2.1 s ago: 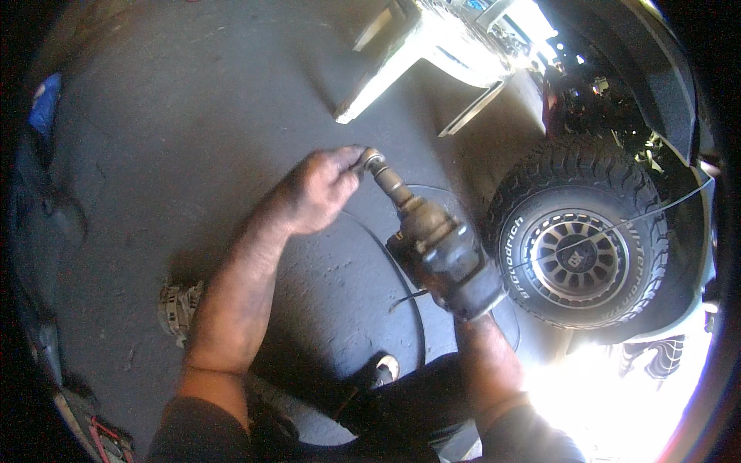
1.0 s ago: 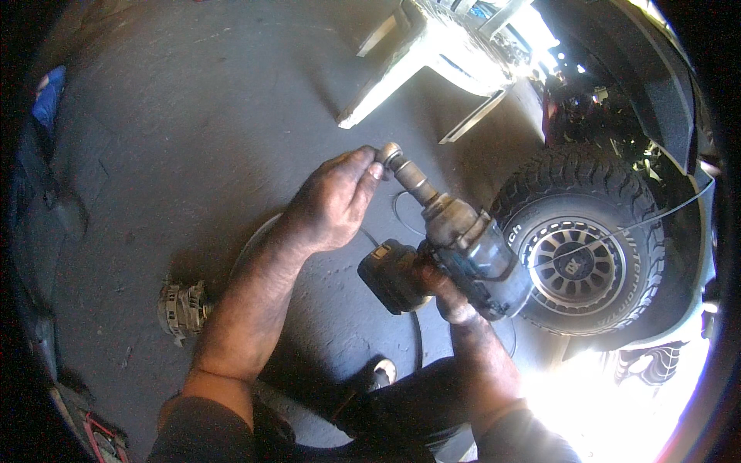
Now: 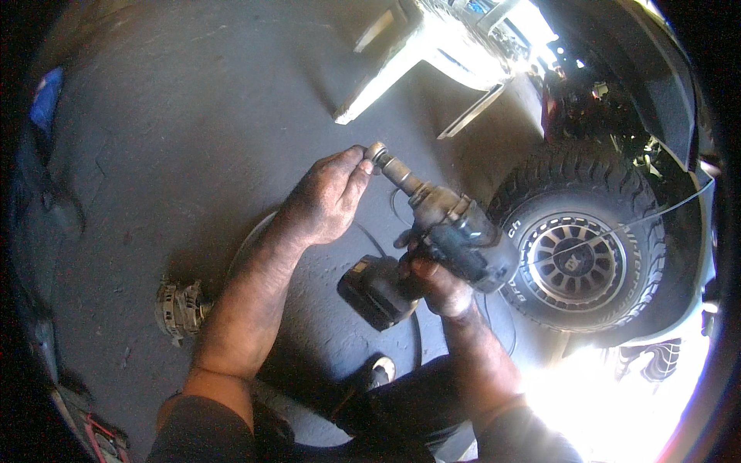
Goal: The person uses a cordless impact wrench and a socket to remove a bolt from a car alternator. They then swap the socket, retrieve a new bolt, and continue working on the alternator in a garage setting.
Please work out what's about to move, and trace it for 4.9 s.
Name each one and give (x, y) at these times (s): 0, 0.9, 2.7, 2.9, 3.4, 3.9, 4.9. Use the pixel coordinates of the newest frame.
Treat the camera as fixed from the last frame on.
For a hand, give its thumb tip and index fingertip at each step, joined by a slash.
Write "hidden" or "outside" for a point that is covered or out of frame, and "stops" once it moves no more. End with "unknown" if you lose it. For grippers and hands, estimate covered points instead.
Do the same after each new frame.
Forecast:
cordless impact wrench: (457, 235) (451, 243) (449, 243) (455, 242) (460, 237) (445, 237) (452, 256)
black tool battery pack: (373, 293) (391, 281) (366, 304) (374, 293) (369, 300) (364, 340) (387, 283)
left hand: (368, 163)/(370, 167) (360, 157)/(363, 173) (363, 157)/(368, 164) (363, 154)/(369, 166) (371, 150)/(367, 169) (369, 161)/(357, 179) (363, 157)/(369, 164)
right hand: (416, 267)/(414, 239) (415, 277)/(420, 246) (407, 276)/(409, 240) (407, 274)/(406, 246) (422, 271)/(413, 230) (435, 254)/(411, 240) (411, 275)/(412, 242)

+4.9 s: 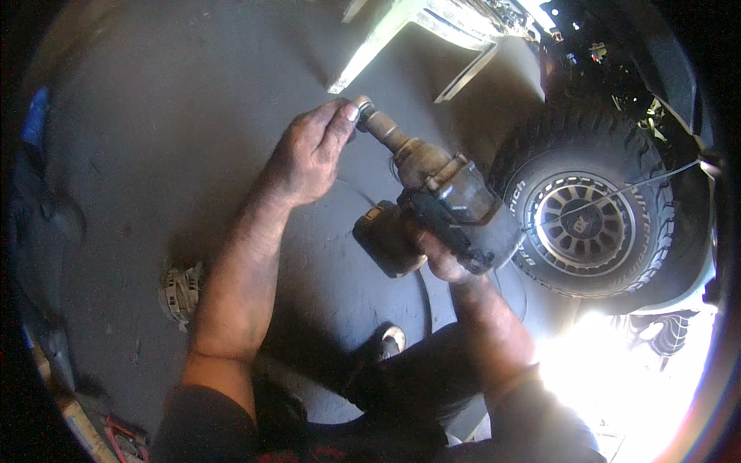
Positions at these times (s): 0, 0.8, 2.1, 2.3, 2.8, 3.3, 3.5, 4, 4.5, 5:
cordless impact wrench: (452, 204) (419, 186) (346, 237) (358, 249) stops
black tool battery pack: (386, 241) (379, 265) (279, 187) (294, 178) (236, 376) hidden hidden hidden hidden hidden
left hand: (347, 106)/(358, 117) (330, 197)/(320, 197) (241, 162)/(285, 159) (256, 154)/(298, 152) (116, 296)/(158, 302) unknown
right hand: (410, 231)/(409, 195) (408, 213)/(402, 197) (362, 255)/(366, 242) (359, 259)/(359, 251) (477, 352)/(481, 324) outside unknown

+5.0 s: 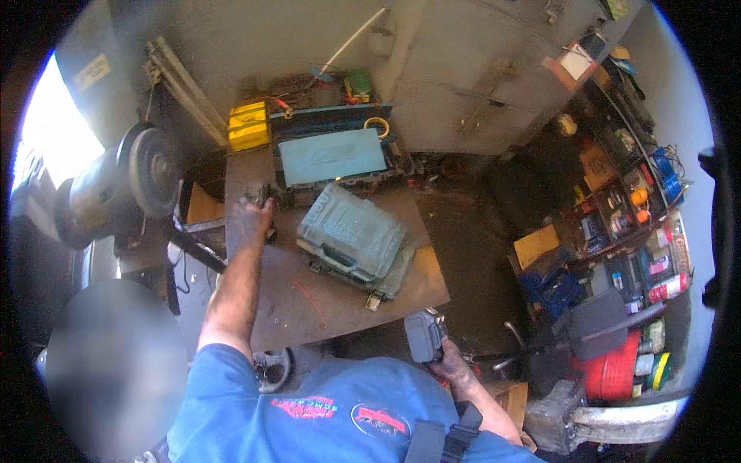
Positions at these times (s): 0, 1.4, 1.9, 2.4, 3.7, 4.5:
black tool battery pack: (424, 336) (536, 258) (484, 162) (372, 147) stops
black tool battery pack: (262, 201) (400, 225) (349, 166) (322, 176) stops
black tool battery pack: hidden (325, 97) (325, 97) (325, 97) (343, 98) (424, 148)
left hand: (268, 203)/(244, 197) (414, 234)/(371, 234) (359, 170)/(325, 173) (332, 182)/(303, 187) (354, 111)/(331, 93) (414, 167)/(397, 155)
right hand: (442, 338)/(424, 332) (532, 257)/(520, 260) (473, 171)/(461, 166) (375, 175)/(367, 166) (359, 89)/(355, 80) (425, 145)/(395, 122)

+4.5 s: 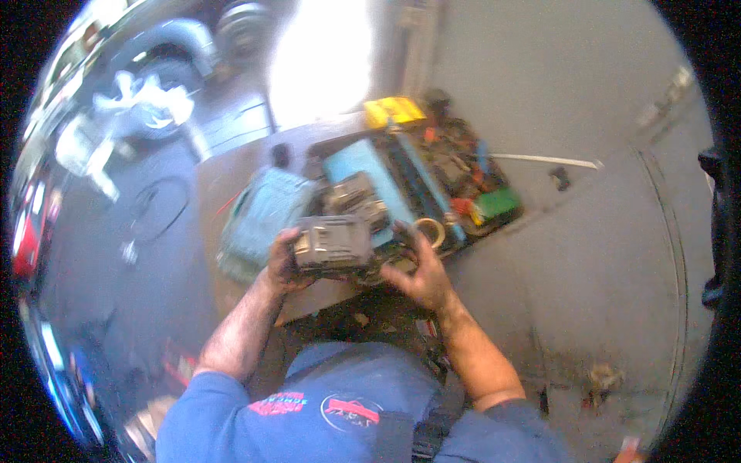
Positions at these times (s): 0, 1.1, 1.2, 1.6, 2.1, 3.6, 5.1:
cordless impact wrench: (144, 199) (144, 199) (144, 199) (144, 199) (144, 199) (112, 167) (120, 176)
black tool battery pack: (333, 243) (119, 350) (113, 344) (94, 277) (95, 229) (111, 191) (124, 187)
left hand: (297, 231)/(339, 227) (114, 347)/(121, 341) (110, 342)/(115, 335) (93, 278)/(97, 273) (93, 234)/(98, 230) (109, 197)/(113, 188) (144, 218)/(140, 222)
right hand: (383, 274)/(402, 223) (246, 312)/(251, 308) (237, 301)/(244, 297) (181, 245)/(186, 241) (117, 195)/(118, 193) (113, 176)/(113, 173) (122, 184)/(121, 183)

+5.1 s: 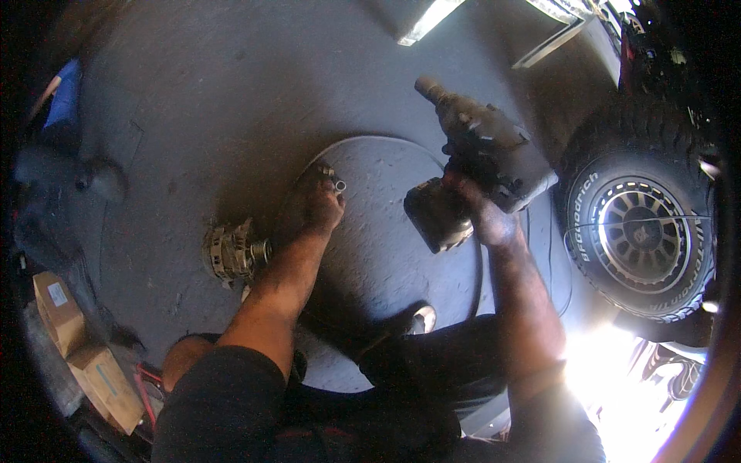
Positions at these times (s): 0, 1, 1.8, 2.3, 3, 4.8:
cordless impact wrench: (492, 148) (451, 185) (424, 163) (434, 164) (457, 165) (447, 144)
black tool battery pack: (437, 216) (420, 227) (435, 231) (473, 214) (473, 214) hidden
metal combination wrench: (322, 214) (322, 214) (322, 214) (322, 214) (323, 216) (408, 153)
short bolt with nut: (336, 184) (456, 120) (451, 113) (417, 135) (447, 129) (416, 156)
left hand: (345, 192)/(330, 176) (448, 128)/(455, 107) (441, 122)/(445, 96) (398, 148)/(395, 133) (330, 189)/(316, 180) (403, 159)/(420, 139)
right hand: (449, 181)/(454, 155) (427, 206)/(437, 186) (426, 202)/(437, 188) (430, 140)/(431, 137) (453, 142)/(461, 134) (441, 172)/(463, 162)

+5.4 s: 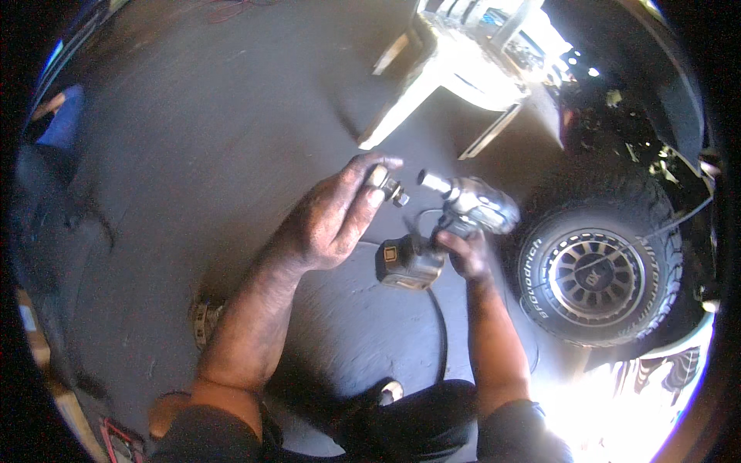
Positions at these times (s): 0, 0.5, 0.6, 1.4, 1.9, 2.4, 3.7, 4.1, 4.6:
cordless impact wrench: (477, 208) (475, 338) (470, 342) (483, 311) (490, 314) (489, 315) (487, 308) (488, 303) (472, 297)
black tool battery pack: (405, 264) (416, 314) (424, 304) (383, 327) (386, 328) (380, 332) (377, 334) (383, 332) (404, 316)
metal combination wrench: (369, 185) (412, 175) (423, 196) (428, 204) (423, 203) (418, 206) (424, 204) (425, 205) (432, 201)
short bolt with nut: (389, 186) (426, 198) (431, 216) (428, 216) (432, 213) (430, 215) (430, 213) (430, 213) (422, 208)
left hand: (372, 193)/(391, 160) (413, 195)/(432, 177) (416, 211)/(436, 198) (413, 213)/(422, 228) (413, 227)/(428, 215) (413, 226)/(420, 232) (417, 219)/(434, 206) (417, 219)/(431, 212) (412, 216)/(414, 215)
right hand: (444, 238)/(441, 219) (432, 317)/(439, 296) (430, 319)/(435, 302) (426, 334)/(431, 302) (428, 336)/(435, 313) (431, 340)/(437, 314) (434, 331)/(434, 298) (438, 321)/(442, 297) (431, 309)/(444, 286)

